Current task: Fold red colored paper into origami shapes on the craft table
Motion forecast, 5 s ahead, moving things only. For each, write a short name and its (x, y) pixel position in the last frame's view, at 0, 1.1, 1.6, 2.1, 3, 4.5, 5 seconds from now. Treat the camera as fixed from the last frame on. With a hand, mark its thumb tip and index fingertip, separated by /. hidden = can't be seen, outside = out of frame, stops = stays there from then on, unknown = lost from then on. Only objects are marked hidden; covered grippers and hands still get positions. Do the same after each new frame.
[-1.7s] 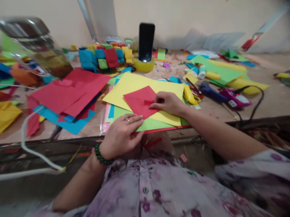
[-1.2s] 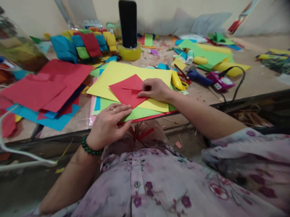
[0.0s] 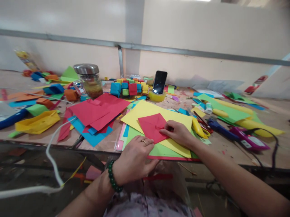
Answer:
left hand: (158, 160)/(157, 147) (164, 160)/(158, 148) (160, 158)/(160, 145) (161, 160)/(159, 143) (171, 158)/(159, 140) (156, 167)/(155, 145) (153, 168)/(153, 149)
right hand: (160, 130)/(167, 132) (172, 132)/(165, 131) (164, 150)/(159, 141) (183, 146)/(175, 140) (186, 140)/(176, 139) (159, 141)/(166, 136) (175, 135)/(181, 134)

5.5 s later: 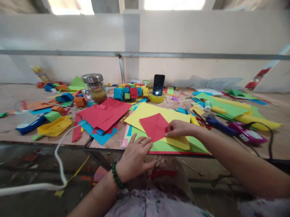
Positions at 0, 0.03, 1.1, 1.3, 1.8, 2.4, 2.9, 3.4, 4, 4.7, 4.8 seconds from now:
red origami paper: (155, 127) (155, 127) (165, 140) (169, 140) (174, 136) (168, 139) (173, 145) (177, 159) (179, 189) (177, 191) (177, 192)
left hand: (156, 161)/(156, 146) (156, 161)/(156, 146) (162, 164)/(158, 142) (157, 154)/(162, 140) (163, 136)/(162, 134) (166, 143)/(161, 128) (165, 155)/(169, 155) (164, 180)/(164, 164) (165, 205)/(149, 173) (164, 193)/(163, 181) (165, 193)/(163, 180)
right hand: (164, 136)/(173, 136) (166, 135)/(175, 135) (180, 151)/(174, 150) (188, 150)/(180, 146) (190, 137)/(183, 139) (194, 137)/(188, 135) (187, 158)/(182, 140) (190, 177)/(184, 172) (198, 208)/(205, 187) (196, 205)/(186, 181) (196, 206)/(185, 182)

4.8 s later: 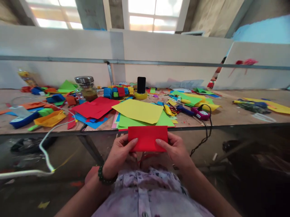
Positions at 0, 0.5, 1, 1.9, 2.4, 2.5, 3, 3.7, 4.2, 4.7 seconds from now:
red origami paper: (148, 139) (146, 141) (149, 142) (146, 144) (141, 137) (140, 138) (141, 139) (143, 146) (144, 146) (147, 150)
left hand: (140, 138)/(141, 138) (139, 141)/(139, 138) (141, 141)/(141, 136) (137, 138)/(138, 134) (141, 129)/(140, 122) (140, 129)/(140, 122) (132, 129)/(144, 127) (143, 136)/(146, 138) (149, 144)/(151, 143) (147, 149)/(149, 147)
right hand: (156, 140)/(153, 134) (157, 139)/(154, 139) (157, 142)/(154, 139) (155, 144)/(153, 139) (149, 151)/(146, 145) (148, 153)/(144, 148) (149, 158)/(147, 152) (151, 162)/(145, 164) (147, 141)/(145, 136) (149, 142)/(148, 141)

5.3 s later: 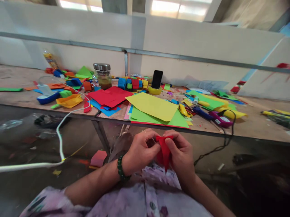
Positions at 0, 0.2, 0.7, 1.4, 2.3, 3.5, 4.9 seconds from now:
red origami paper: (164, 150) (164, 150) (163, 149) (164, 151) (164, 150) (165, 153) (161, 155)
right hand: (166, 137)/(165, 140) (166, 137)/(165, 138) (165, 138)/(164, 137) (163, 139)/(159, 139) (164, 138)/(163, 140) (170, 137)/(163, 136) (162, 128)/(163, 133)

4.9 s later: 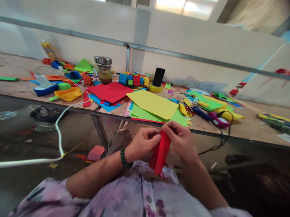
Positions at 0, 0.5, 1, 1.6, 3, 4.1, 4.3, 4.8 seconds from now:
red origami paper: (161, 152) (160, 148) (159, 145) (165, 136) (158, 133) (153, 141) (153, 145) (157, 140)
left hand: (161, 136)/(164, 141) (163, 135)/(168, 139) (161, 132)/(162, 138) (166, 145)/(163, 147) (161, 136)/(161, 130) (158, 133)/(155, 137) (156, 128)/(153, 137) (162, 136)/(159, 131)
right hand: (162, 126)/(163, 131) (163, 125)/(164, 131) (165, 123)/(164, 127) (175, 114)/(174, 117) (162, 135)/(161, 134) (155, 139)/(156, 139) (153, 141)/(155, 143) (159, 138)/(161, 139)

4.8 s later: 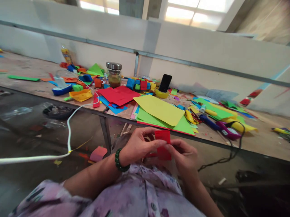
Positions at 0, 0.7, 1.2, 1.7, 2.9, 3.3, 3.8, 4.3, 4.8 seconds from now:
red origami paper: (163, 146) (159, 148) (160, 154) (161, 154) (165, 155) (162, 152) (161, 148) (161, 149) (155, 132)
left hand: (169, 142)/(166, 137) (154, 136)/(156, 140) (154, 140)/(156, 144) (153, 142)/(157, 146) (172, 144)/(161, 144) (165, 145)/(160, 145) (155, 131)/(152, 137) (158, 134)/(157, 139) (140, 124)/(141, 126)
right hand: (165, 144)/(166, 145) (161, 147)/(162, 148) (157, 146)/(164, 143) (161, 143)/(163, 146) (169, 142)/(169, 142) (164, 141)/(162, 141) (163, 142)/(161, 146) (162, 141)/(161, 144) (168, 136)/(166, 134)

